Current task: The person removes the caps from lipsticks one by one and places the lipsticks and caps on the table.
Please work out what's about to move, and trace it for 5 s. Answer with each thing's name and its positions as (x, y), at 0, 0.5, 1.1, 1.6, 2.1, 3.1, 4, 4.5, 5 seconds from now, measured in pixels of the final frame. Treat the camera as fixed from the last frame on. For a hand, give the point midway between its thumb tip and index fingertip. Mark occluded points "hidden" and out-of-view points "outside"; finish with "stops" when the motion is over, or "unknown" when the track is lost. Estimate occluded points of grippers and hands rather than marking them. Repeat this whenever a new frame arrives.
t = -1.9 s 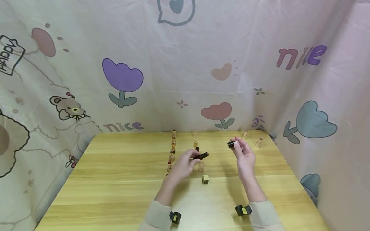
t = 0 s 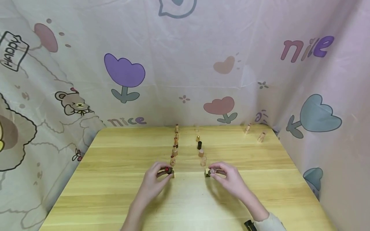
black lipstick tube: (169, 171) (168, 181) (168, 185) stops
black lipstick cap with silver top: (211, 172) (212, 180) (212, 184) stops
left hand: (168, 174) (166, 185) (167, 192) (167, 192) (167, 192) (167, 192) (166, 181) (173, 153) (190, 138)
right hand: (207, 174) (206, 183) (206, 187) (205, 188) (212, 169) (255, 129) (264, 128) (262, 133) (262, 134)

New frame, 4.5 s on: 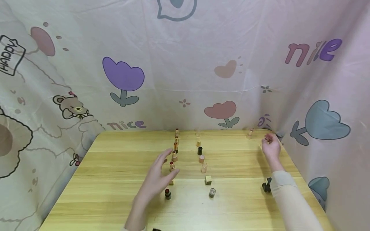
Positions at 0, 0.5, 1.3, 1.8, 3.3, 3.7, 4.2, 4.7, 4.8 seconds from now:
rose-gold lipstick tube: hidden (261, 147) (249, 144) (235, 140) (216, 139) (210, 138) (208, 135) (211, 136) (211, 136)
clear lipstick cap: hidden (266, 142) (254, 141) (240, 137) (222, 135) (236, 130) (236, 130) (232, 133) (232, 134)
left hand: (172, 160) (189, 144) (206, 136) (214, 135) (217, 140) (208, 140) (207, 136) (210, 138) (210, 138)
right hand: (265, 138) (265, 140) (255, 137) (241, 133) (221, 132) (237, 126) (231, 127) (227, 131) (226, 132)

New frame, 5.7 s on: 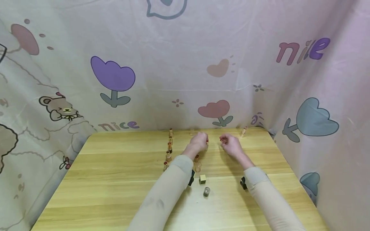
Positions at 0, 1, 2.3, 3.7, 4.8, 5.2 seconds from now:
rose-gold lipstick tube: (243, 133) (243, 133) (242, 133) (225, 134) (220, 134) (219, 134)
clear lipstick cap: (245, 130) (245, 130) (245, 130) (230, 130) (226, 129) (225, 131)
left hand: (203, 145) (203, 147) (208, 136) (219, 132) (219, 135) (218, 136)
right hand: (219, 142) (219, 141) (243, 129) (230, 126) (224, 127) (224, 129)

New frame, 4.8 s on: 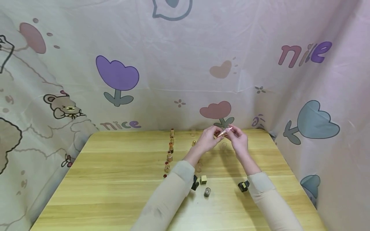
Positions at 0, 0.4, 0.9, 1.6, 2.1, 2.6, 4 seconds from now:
rose-gold lipstick tube: (221, 134) (221, 135) (219, 135) (214, 134) (211, 144) (211, 150) (209, 156)
clear lipstick cap: (228, 130) (227, 131) (236, 131) (234, 136) (228, 144) (225, 152) (223, 159)
left hand: (220, 135) (220, 136) (215, 137) (211, 139) (210, 146) (210, 153) (205, 159)
right hand: (225, 128) (226, 129) (235, 127) (230, 133) (223, 144) (221, 152) (220, 160)

